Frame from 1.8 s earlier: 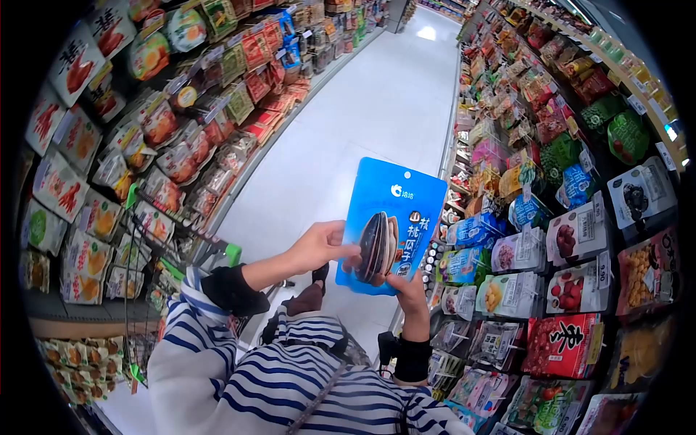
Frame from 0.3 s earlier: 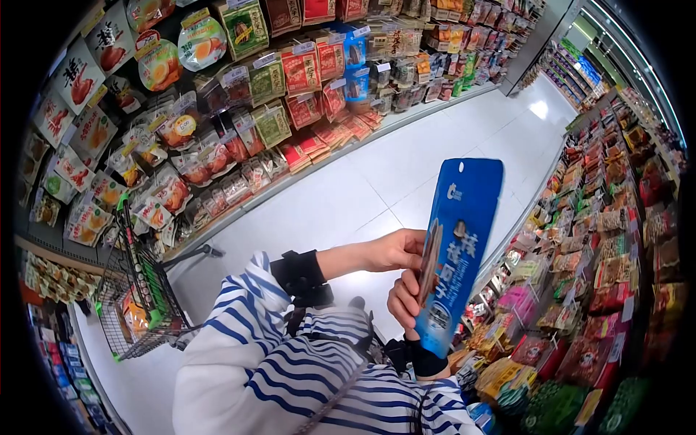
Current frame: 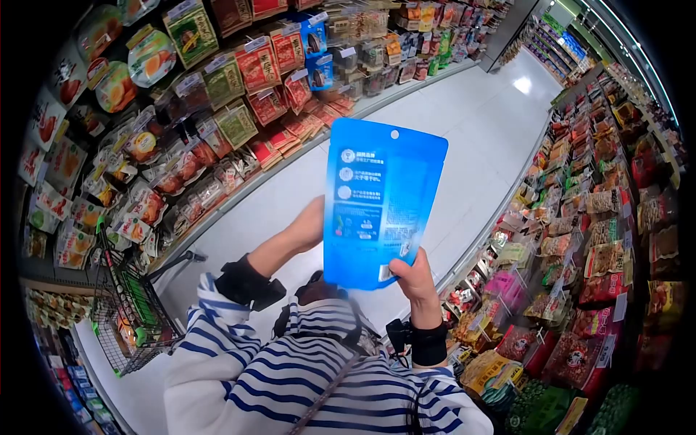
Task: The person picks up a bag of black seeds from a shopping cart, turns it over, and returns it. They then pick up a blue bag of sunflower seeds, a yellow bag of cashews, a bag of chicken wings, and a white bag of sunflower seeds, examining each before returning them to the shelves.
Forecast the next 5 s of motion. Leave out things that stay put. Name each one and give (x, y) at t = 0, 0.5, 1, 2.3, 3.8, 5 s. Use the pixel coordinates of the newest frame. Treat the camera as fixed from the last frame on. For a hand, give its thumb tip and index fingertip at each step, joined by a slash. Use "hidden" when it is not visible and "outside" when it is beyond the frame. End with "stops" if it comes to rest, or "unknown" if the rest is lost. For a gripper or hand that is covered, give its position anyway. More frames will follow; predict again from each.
blue bag of sunflower seeds: (381, 204) (428, 125) (418, 68) (468, 56) (441, 61) (395, 40)
left hand: (346, 201)/(358, 203) (393, 127)/(399, 131) (388, 67)/(392, 73) (456, 53)/(457, 56) (441, 63)/(438, 63) (394, 38)/(394, 40)
right hand: (391, 260)/(384, 240) (433, 165)/(429, 158) (427, 94)/(422, 94) (480, 76)/(473, 76) (460, 77)/(450, 76) (412, 47)/(397, 51)

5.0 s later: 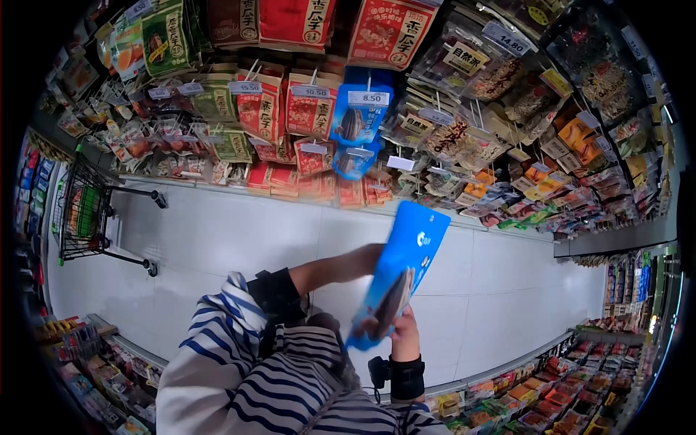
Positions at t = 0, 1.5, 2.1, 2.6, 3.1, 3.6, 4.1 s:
blue bag of sunflower seeds: (399, 272) (344, 207) (332, 203) stops
left hand: (391, 275)/(401, 268) (350, 222)/(346, 218) (338, 215)/(332, 208) stops
right hand: (395, 317)/(382, 289) (380, 195)/(376, 195) (381, 150)/(380, 148) (371, 148)/(372, 144) (370, 141)/(371, 138) (371, 138)/(371, 136) (375, 153)/(376, 147)

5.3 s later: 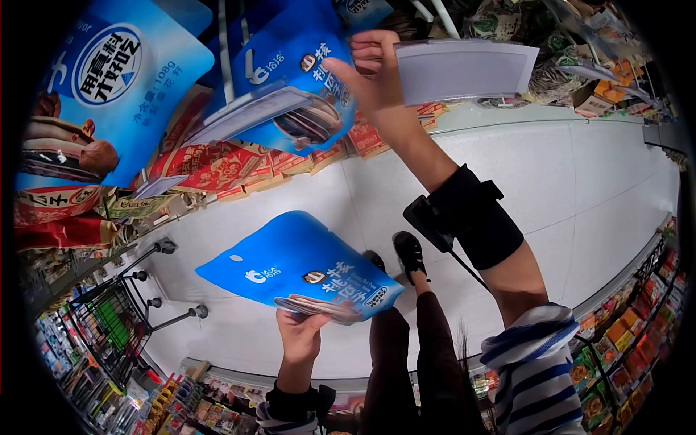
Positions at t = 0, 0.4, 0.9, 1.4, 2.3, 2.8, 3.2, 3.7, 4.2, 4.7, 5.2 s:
blue bag of sunflower seeds: (301, 270) (304, 269) (297, 263) (306, 227) (293, 125) (291, 118) (293, 106) (303, 106) (296, 116) stops
second blue bag of sunflower seeds: (296, 85) (294, 89) (285, 68) (280, 81) hidden hidden hidden hidden hidden hidden hidden
left hand: (327, 316)/(312, 287) (328, 316)/(313, 289) (319, 312)/(308, 281) (317, 281)/(310, 262) (293, 170)/(280, 150) (286, 157)/(276, 141) (288, 143)/(281, 130) (275, 169)/(263, 155) (260, 239)/(257, 225) (266, 343)/(265, 313) outside/(197, 431)
right hand: (321, 78)/(353, 45) (311, 100)/(325, 78) (286, 63)/(301, 58) (345, 138)/(342, 111) (290, 84)/(306, 60) (299, 73)/(294, 70) (302, 68)/(304, 56) (410, 110)/(384, 96) (451, 185)/(422, 166) (472, 263)/(435, 241) (408, 428)/(369, 392)

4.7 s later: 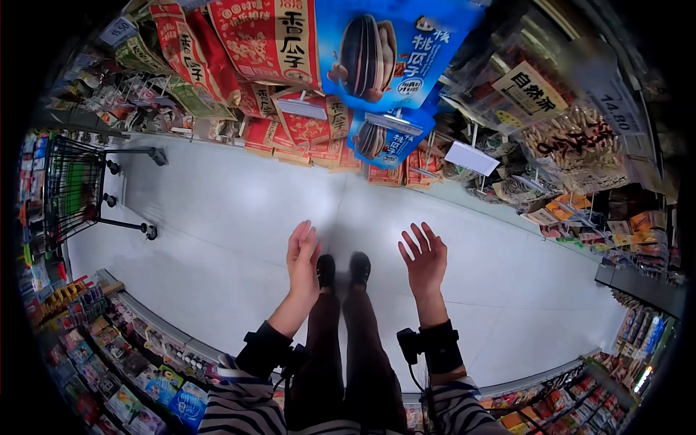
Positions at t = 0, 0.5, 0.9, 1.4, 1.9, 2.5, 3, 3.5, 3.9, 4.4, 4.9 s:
left hand: (311, 234)/(306, 223) (211, 304)/(214, 276) (137, 380)/(139, 345) (113, 389)/(114, 343) (131, 393)/(130, 361) unknown
right hand: (439, 238)/(423, 225) (423, 258)/(402, 247) (438, 335)/(415, 326) (518, 364)/(501, 352) (462, 341)/(442, 333) (186, 339)/(180, 336) (84, 331)/(83, 329) (63, 311)/(64, 312) (46, 281)/(46, 283) (45, 284)/(46, 285) (39, 278)/(41, 279)

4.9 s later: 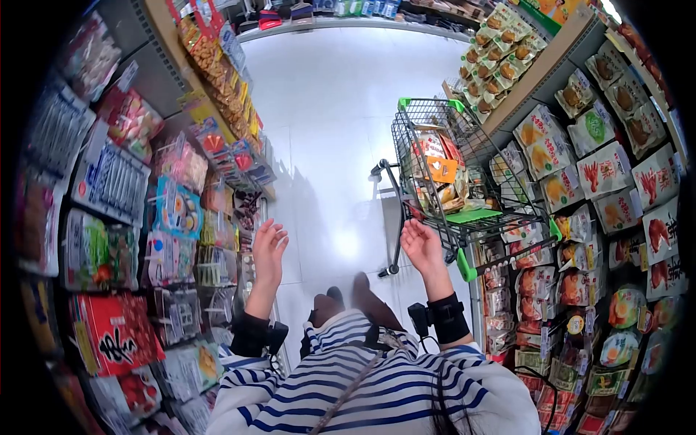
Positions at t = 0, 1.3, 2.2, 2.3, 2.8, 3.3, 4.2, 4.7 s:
clear and white chicken snack pouch: (428, 149) (428, 149) (428, 149) (428, 149) (428, 149) (434, 156) (467, 118) (485, 80)
left hand: (271, 229)/(272, 221) (401, 84)/(403, 86) (454, 110)/(455, 111) (456, 116)/(457, 117) (446, 152)/(443, 150) (450, 161)/(448, 161) (472, 104)/(471, 101) (508, 72)/(505, 72)
right hand: (420, 225)/(413, 221) (477, 165)/(473, 163) (471, 170)/(469, 169) (472, 172)/(470, 171) (477, 182)/(474, 180) (476, 185)/(473, 184) (501, 166)/(499, 163) (504, 110)/(505, 113)

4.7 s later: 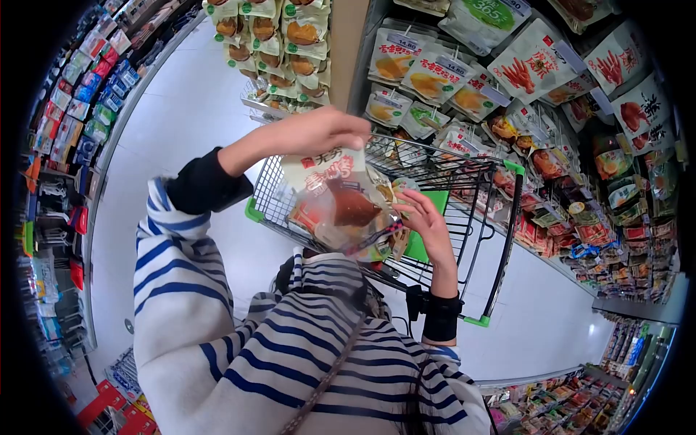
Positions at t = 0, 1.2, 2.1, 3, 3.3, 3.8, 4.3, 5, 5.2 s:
clear and white chicken snack pouch: (339, 196) (400, 193) (396, 204) (386, 203) (391, 214) (386, 211) (365, 210) (394, 252) (410, 286)
left hand: (365, 145)/(354, 141) (380, 146)/(381, 154) (377, 154)/(382, 160) (370, 161)/(380, 167) (383, 175)/(394, 179) (383, 174)/(396, 175) (359, 186)/(367, 177) (399, 230)/(402, 226) (424, 265)/(426, 262)
right hand: (411, 211)/(406, 192) (424, 218)/(423, 215) (419, 225)/(416, 222) (415, 226)/(413, 225) (416, 229)/(412, 230) (414, 233)/(410, 234) (390, 239)/(388, 240) (412, 286)/(409, 285) (427, 317)/(423, 315)

